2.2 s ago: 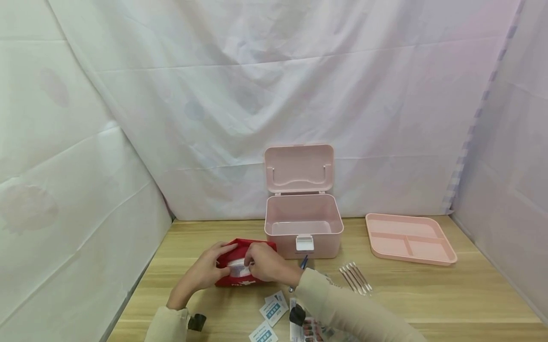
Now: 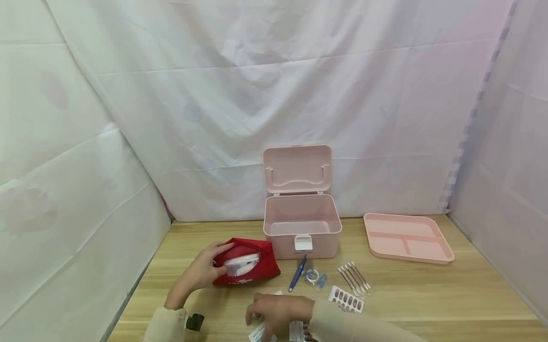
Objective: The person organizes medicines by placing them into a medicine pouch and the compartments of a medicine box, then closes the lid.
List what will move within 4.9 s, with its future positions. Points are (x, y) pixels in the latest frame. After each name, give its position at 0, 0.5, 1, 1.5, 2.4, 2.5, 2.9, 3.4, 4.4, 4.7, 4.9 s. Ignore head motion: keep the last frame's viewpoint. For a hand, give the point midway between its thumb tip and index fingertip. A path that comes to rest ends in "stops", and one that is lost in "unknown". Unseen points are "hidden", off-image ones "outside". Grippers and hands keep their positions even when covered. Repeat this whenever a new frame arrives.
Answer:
white and blue wipe sachet: (259, 334) (258, 334) (259, 333) (262, 329) (260, 307) (259, 301) (259, 279) (254, 256) (237, 263) (234, 266) (234, 268)
right hand: (254, 336) (259, 337) (259, 335) (259, 329) (255, 307) (255, 302) (255, 278) (250, 256) (233, 264) (233, 269) (234, 270)

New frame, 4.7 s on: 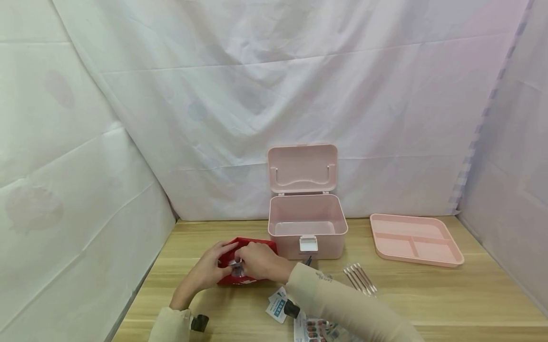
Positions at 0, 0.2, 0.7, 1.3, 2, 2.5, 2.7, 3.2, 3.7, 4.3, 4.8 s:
right hand: (238, 269) (238, 270) (239, 274) (240, 274) (247, 268) (263, 283) (271, 291) (278, 297) (277, 306) stops

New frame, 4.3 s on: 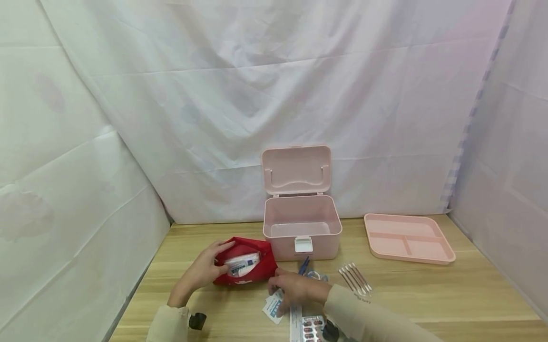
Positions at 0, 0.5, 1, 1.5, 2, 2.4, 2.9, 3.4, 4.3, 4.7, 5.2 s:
white and blue wipe sachet: (274, 309) (275, 307) (276, 301) (272, 300) (266, 295) (261, 282) (258, 273) (254, 254) (243, 255) (241, 260) (239, 262)
right hand: (273, 309) (275, 306) (275, 299) (272, 297) (267, 293) (263, 282) (258, 272) (255, 251) (242, 252) (240, 257) (241, 264)

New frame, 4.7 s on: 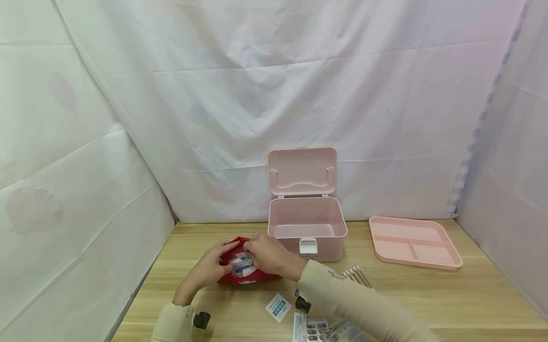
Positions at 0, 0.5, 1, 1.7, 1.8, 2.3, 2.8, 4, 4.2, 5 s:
right hand: (244, 257) (245, 264) (248, 269) (251, 274) (251, 274) (251, 269) (264, 281) (277, 306) stops

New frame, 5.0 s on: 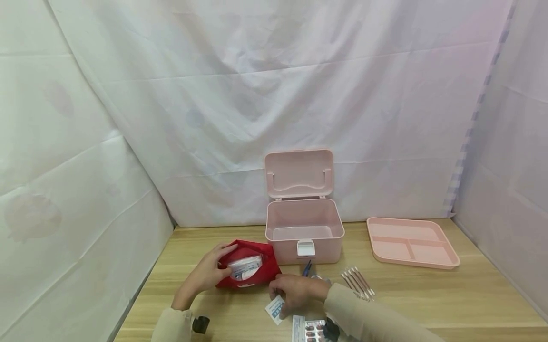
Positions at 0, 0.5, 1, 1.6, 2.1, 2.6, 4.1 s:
white and blue wipe sachet: (277, 310) (279, 307) (278, 299) (275, 291) (268, 280) (254, 259) (238, 271)
right hand: (277, 312) (278, 307) (273, 299) (270, 292) (261, 281) (247, 260) (239, 273)

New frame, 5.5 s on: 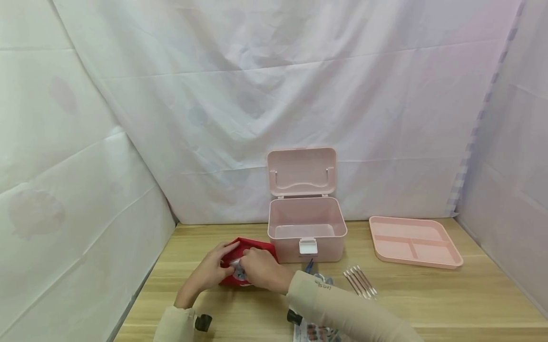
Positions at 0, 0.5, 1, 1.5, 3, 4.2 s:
red medicine pouch: (246, 263) (246, 263) (247, 262) (251, 262) (257, 262) (257, 262)
white and blue wipe sachet: (239, 270) (241, 269) (247, 267) (253, 266) stops
white wrapped adhesive bandage strip: (300, 332) (300, 332) (300, 332) (300, 332) (300, 332) (291, 308)
right hand: (243, 275) (245, 270) (260, 271) (282, 281) (295, 333) (298, 313)

